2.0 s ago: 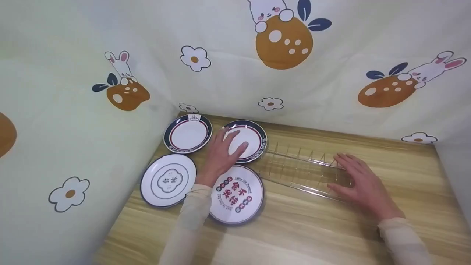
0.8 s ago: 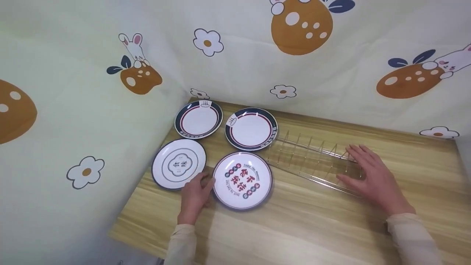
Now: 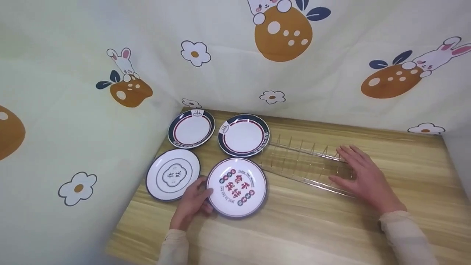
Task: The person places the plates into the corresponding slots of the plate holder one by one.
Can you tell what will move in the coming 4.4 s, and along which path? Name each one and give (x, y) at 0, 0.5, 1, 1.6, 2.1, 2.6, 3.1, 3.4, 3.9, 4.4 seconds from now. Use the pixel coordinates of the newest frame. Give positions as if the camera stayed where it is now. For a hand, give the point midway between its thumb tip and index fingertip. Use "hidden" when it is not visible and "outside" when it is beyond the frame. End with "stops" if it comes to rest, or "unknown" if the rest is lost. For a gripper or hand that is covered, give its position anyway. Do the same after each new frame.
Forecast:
white plate with red characters: (236, 188) (232, 151) (257, 124) (274, 134) (273, 137) stops
left hand: (207, 186) (201, 153) (238, 129) (262, 141) (261, 145) (261, 146) (247, 143) (203, 140) (146, 157) (138, 175)

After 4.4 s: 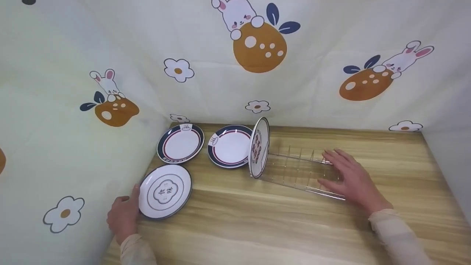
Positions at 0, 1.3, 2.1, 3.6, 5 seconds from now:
white plate with gray flower outline: (165, 191) (165, 192) (166, 184) (190, 148) (274, 142)
left hand: (128, 194) (136, 203) (135, 193) (171, 163) (262, 158)

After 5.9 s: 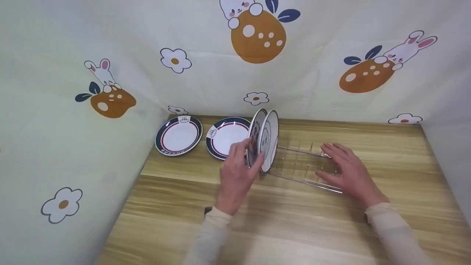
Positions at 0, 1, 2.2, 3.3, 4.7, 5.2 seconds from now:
navy-rimmed plate with red ring: (179, 135) (179, 135) (179, 135) (175, 123) (283, 128) (283, 136)
left hand: (254, 148) (150, 148) (163, 152) (152, 128) (270, 138) (271, 149)

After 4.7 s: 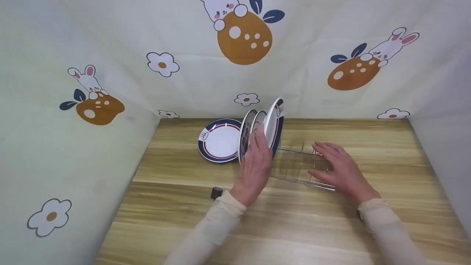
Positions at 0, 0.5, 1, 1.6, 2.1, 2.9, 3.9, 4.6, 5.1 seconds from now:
navy-rimmed plate with red ring: (274, 128) (274, 136) (272, 142) stops
navy-rimmed plate with red ring: (222, 141) (222, 141) (222, 141) (222, 141) (222, 141) (218, 141) (206, 106) (283, 127) (287, 134)
left hand: (261, 139) (263, 149) (258, 143) (184, 141) (199, 154) (201, 152) (186, 124) (263, 139) (271, 145)

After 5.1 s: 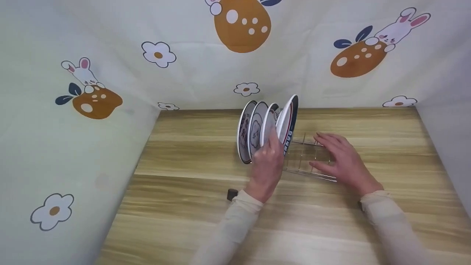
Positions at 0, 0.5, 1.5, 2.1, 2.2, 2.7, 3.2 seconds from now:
navy-rimmed plate with red ring: (288, 124) (286, 132) (282, 138) stops
metal wire plate rack: (296, 157) (296, 157) (296, 157) (299, 155) (299, 155) (285, 164) (280, 168)
left hand: (272, 136) (277, 154) (307, 170) (313, 167) (311, 169) (284, 181) (268, 177)
right hand: (310, 152) (309, 153) (337, 129) (314, 140) (314, 141) (309, 164) (297, 178)

